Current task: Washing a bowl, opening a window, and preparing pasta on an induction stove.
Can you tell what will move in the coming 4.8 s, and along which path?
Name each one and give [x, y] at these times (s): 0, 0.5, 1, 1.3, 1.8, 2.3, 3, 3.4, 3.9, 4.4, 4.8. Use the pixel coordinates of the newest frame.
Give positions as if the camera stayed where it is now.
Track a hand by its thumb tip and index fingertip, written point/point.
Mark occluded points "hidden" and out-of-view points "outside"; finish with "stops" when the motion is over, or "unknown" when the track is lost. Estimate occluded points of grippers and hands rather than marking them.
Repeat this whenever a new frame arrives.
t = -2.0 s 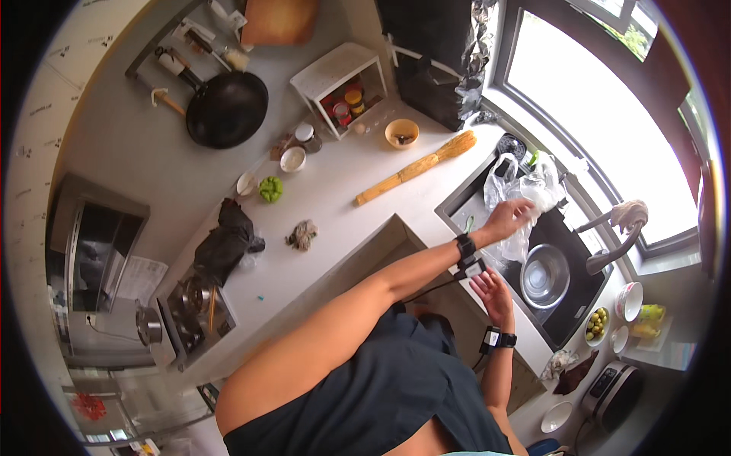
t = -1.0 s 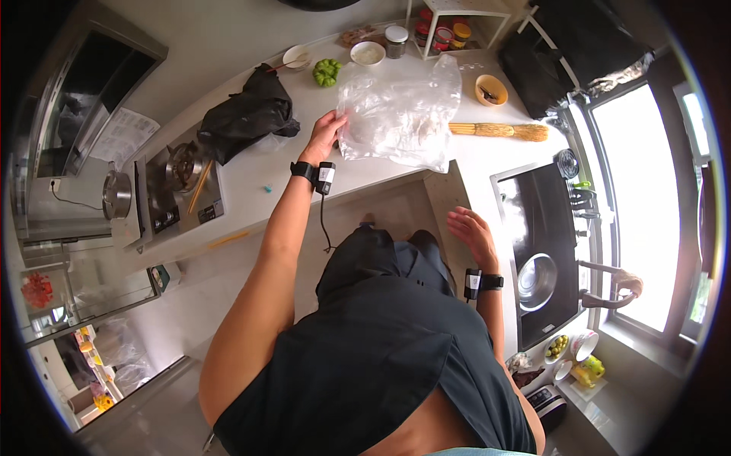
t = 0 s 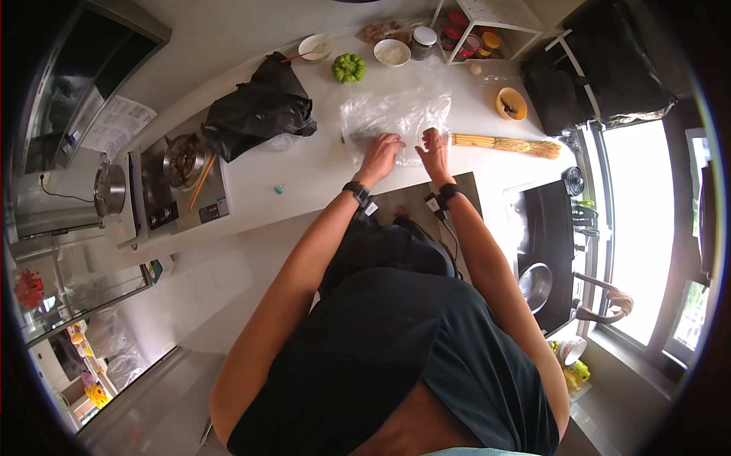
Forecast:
steel pot lid: [104, 189] [104, 189] [104, 189] [104, 189] [104, 189] [104, 189] [104, 189] [104, 189] [110, 185] [116, 178] [115, 180]
left hand: [391, 150]/[400, 143] [392, 157]/[401, 155] [393, 155]/[395, 151] [381, 155]/[391, 145] [293, 190]/[293, 182] [276, 227]/[276, 221] [202, 307]/[201, 301] [170, 317]/[168, 311] [133, 291]/[134, 286] [117, 268]/[119, 265] [112, 259]/[114, 256]
right hand: [417, 148]/[425, 135] [414, 146]/[416, 137] [501, 180]/[505, 176] [541, 228]/[546, 226] [481, 165]/[482, 162] [443, 144]/[439, 141] [116, 206]/[118, 207] [103, 178]/[106, 176] [105, 175]/[108, 169] [112, 171]/[117, 163] [110, 175]/[117, 168]

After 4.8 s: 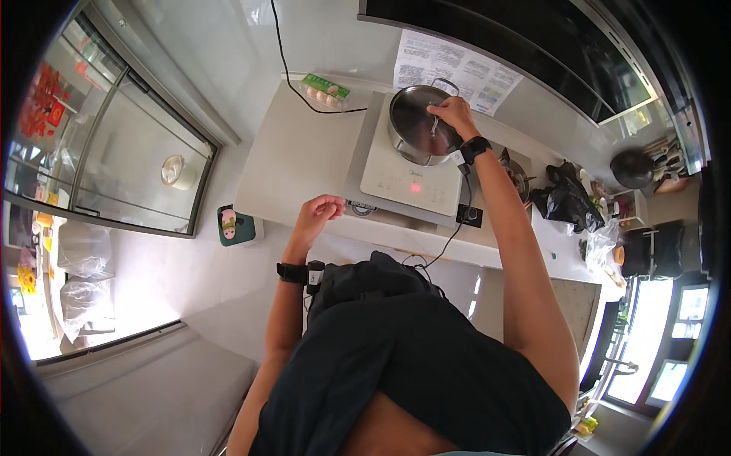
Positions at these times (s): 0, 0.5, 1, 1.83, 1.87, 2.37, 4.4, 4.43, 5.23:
steel pot lid: [426, 120] [456, 91] [444, 100] [428, 120] stops
left hand: [335, 205]/[343, 203] [340, 203]/[348, 200] [354, 204]/[361, 202] [392, 213]/[402, 199] [399, 216]/[411, 201] [417, 215]/[441, 200] [530, 213]/[532, 207] [525, 212]/[526, 206] [514, 227]/[510, 225]
right hand: [428, 109]/[441, 114] [466, 80]/[473, 86] [448, 82]/[458, 82] [441, 111]/[448, 117] [446, 113]/[451, 121] [511, 202]/[505, 199] [573, 348]/[571, 345] [574, 347]/[572, 344] [577, 278]/[572, 275]

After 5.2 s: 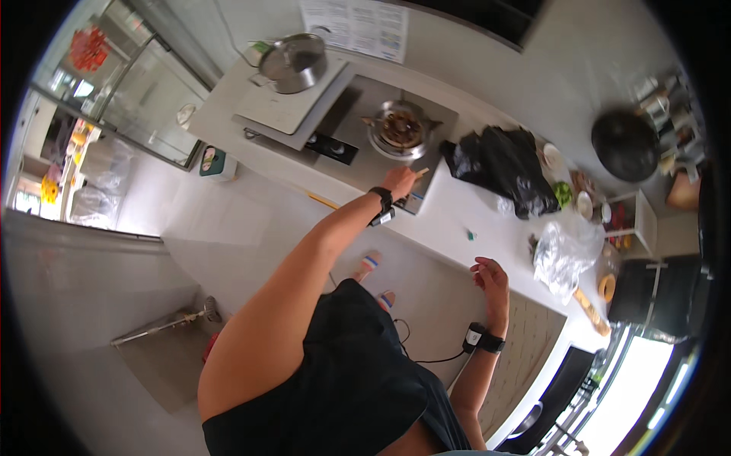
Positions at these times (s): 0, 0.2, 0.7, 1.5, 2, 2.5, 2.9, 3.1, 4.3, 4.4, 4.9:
steel pot lid: [292, 57] [292, 57] [292, 57] [299, 59] [300, 35] [304, 33] [301, 34] [304, 31] [295, 32] [294, 32] [290, 37]
pair of wooden chopsticks: [416, 176] [371, 163] [213, 75] [218, 48] [269, 65] [279, 57] [273, 61] [270, 55] [275, 58] [271, 63] [254, 52]
left hand: [410, 181]/[407, 179] [375, 159]/[373, 161] [198, 72]/[212, 73] [205, 48]/[217, 48] [264, 48]/[267, 55] [273, 44]/[279, 47] [267, 47]/[270, 54] [264, 40]/[269, 47] [265, 45]/[271, 50] [267, 46]/[272, 53] [245, 43]/[253, 48]
right hand: [482, 265]/[477, 260] [446, 220]/[440, 215] [311, 58]/[312, 59] [303, 49]/[313, 46] [314, 29]/[318, 31] [319, 28]/[322, 30] [315, 28]/[323, 30] [317, 27]/[325, 28] [309, 28]/[321, 19] [307, 28]/[319, 18] [303, 31]/[311, 20]

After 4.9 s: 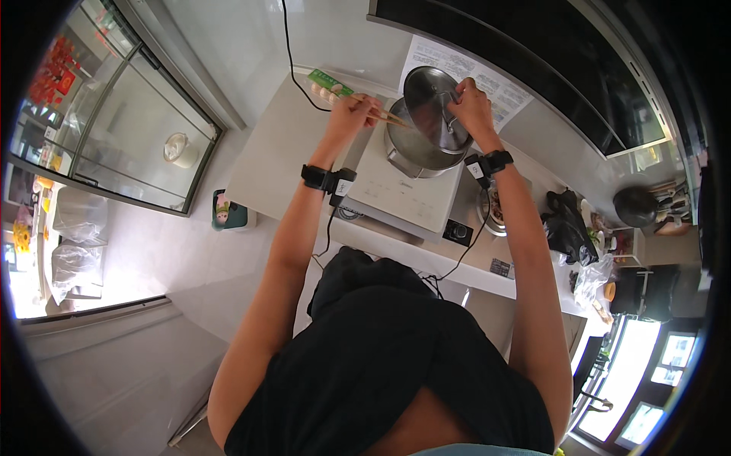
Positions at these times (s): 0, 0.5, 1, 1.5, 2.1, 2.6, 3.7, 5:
steel pot lid: [437, 108] [427, 130] [425, 131] [432, 132] stops
pair of wooden chopsticks: [383, 115] [334, 110] [312, 124] [311, 165] [317, 177] [324, 205] stops
gray cleaning rag: [574, 282] [574, 282] [574, 282] [574, 282] [574, 282] [574, 282] [574, 282] [538, 253]
left hand: [371, 99]/[380, 108] [312, 103]/[324, 104] [302, 126]/[308, 124] [310, 193]/[315, 182] [314, 214]/[321, 197] [483, 279]/[492, 277] [568, 297]/[562, 298] [536, 257]/[535, 252]
right hand: [451, 103]/[461, 91] [434, 116]/[441, 102] [433, 121]/[444, 110] [489, 208]/[487, 204] [524, 296]/[522, 291] [544, 355]/[543, 350] [582, 324]/[580, 323] [584, 304]/[582, 301]

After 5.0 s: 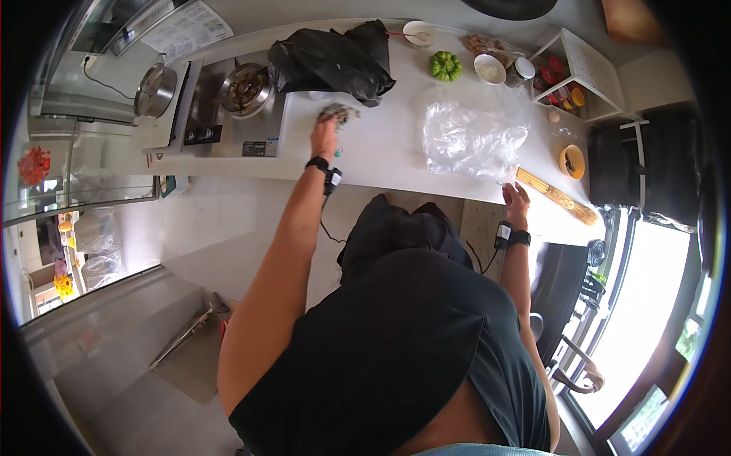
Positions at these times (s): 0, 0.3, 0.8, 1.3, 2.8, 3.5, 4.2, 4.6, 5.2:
clear plastic bag: [475, 135] [481, 132] [518, 143] [483, 126] [474, 133] [457, 137] stops
gray cleaning rag: [336, 115] [341, 117] [452, 141] [339, 145] [385, 145] [351, 138] [357, 137] [385, 135] [493, 189]
left hand: [336, 122]/[338, 116] [347, 123]/[348, 116] [451, 157]/[458, 150] [330, 156]/[337, 147] [377, 161]/[387, 150] [408, 146]/[402, 139] [358, 150]/[360, 130] [380, 128]/[384, 123] [461, 169]/[473, 160]
right hand: [509, 184]/[513, 181] [519, 187]/[521, 181] [543, 200]/[546, 195] [514, 182]/[517, 177] [490, 183]/[493, 177] [482, 195]/[485, 190] [500, 195]/[507, 186] [475, 176]/[480, 158] [491, 196]/[500, 186]

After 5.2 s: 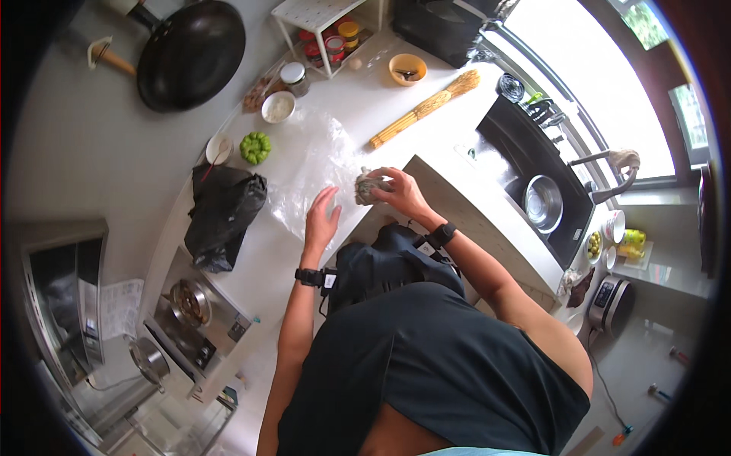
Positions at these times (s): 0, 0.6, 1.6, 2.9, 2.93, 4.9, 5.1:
gray cleaning rag: [369, 187] [414, 138] [493, 150] [502, 109] [500, 105] [550, 247] [559, 258]
tied bundle of long yellow dried strands: [424, 109] [440, 100] [436, 119] [382, 94] [381, 94] [497, 171] [520, 183]
left hand: [338, 202]/[337, 184] [385, 149]/[392, 125] [368, 157]/[378, 132] [339, 176]/[335, 154] [339, 177]/[335, 155] [451, 197]/[455, 181] [486, 205]/[487, 187]
right hand: [376, 191]/[373, 176] [418, 149]/[409, 142] [491, 153]/[498, 141] [499, 109]/[501, 102] [496, 107]/[498, 99] [544, 257]/[548, 250] [552, 269]/[557, 262]

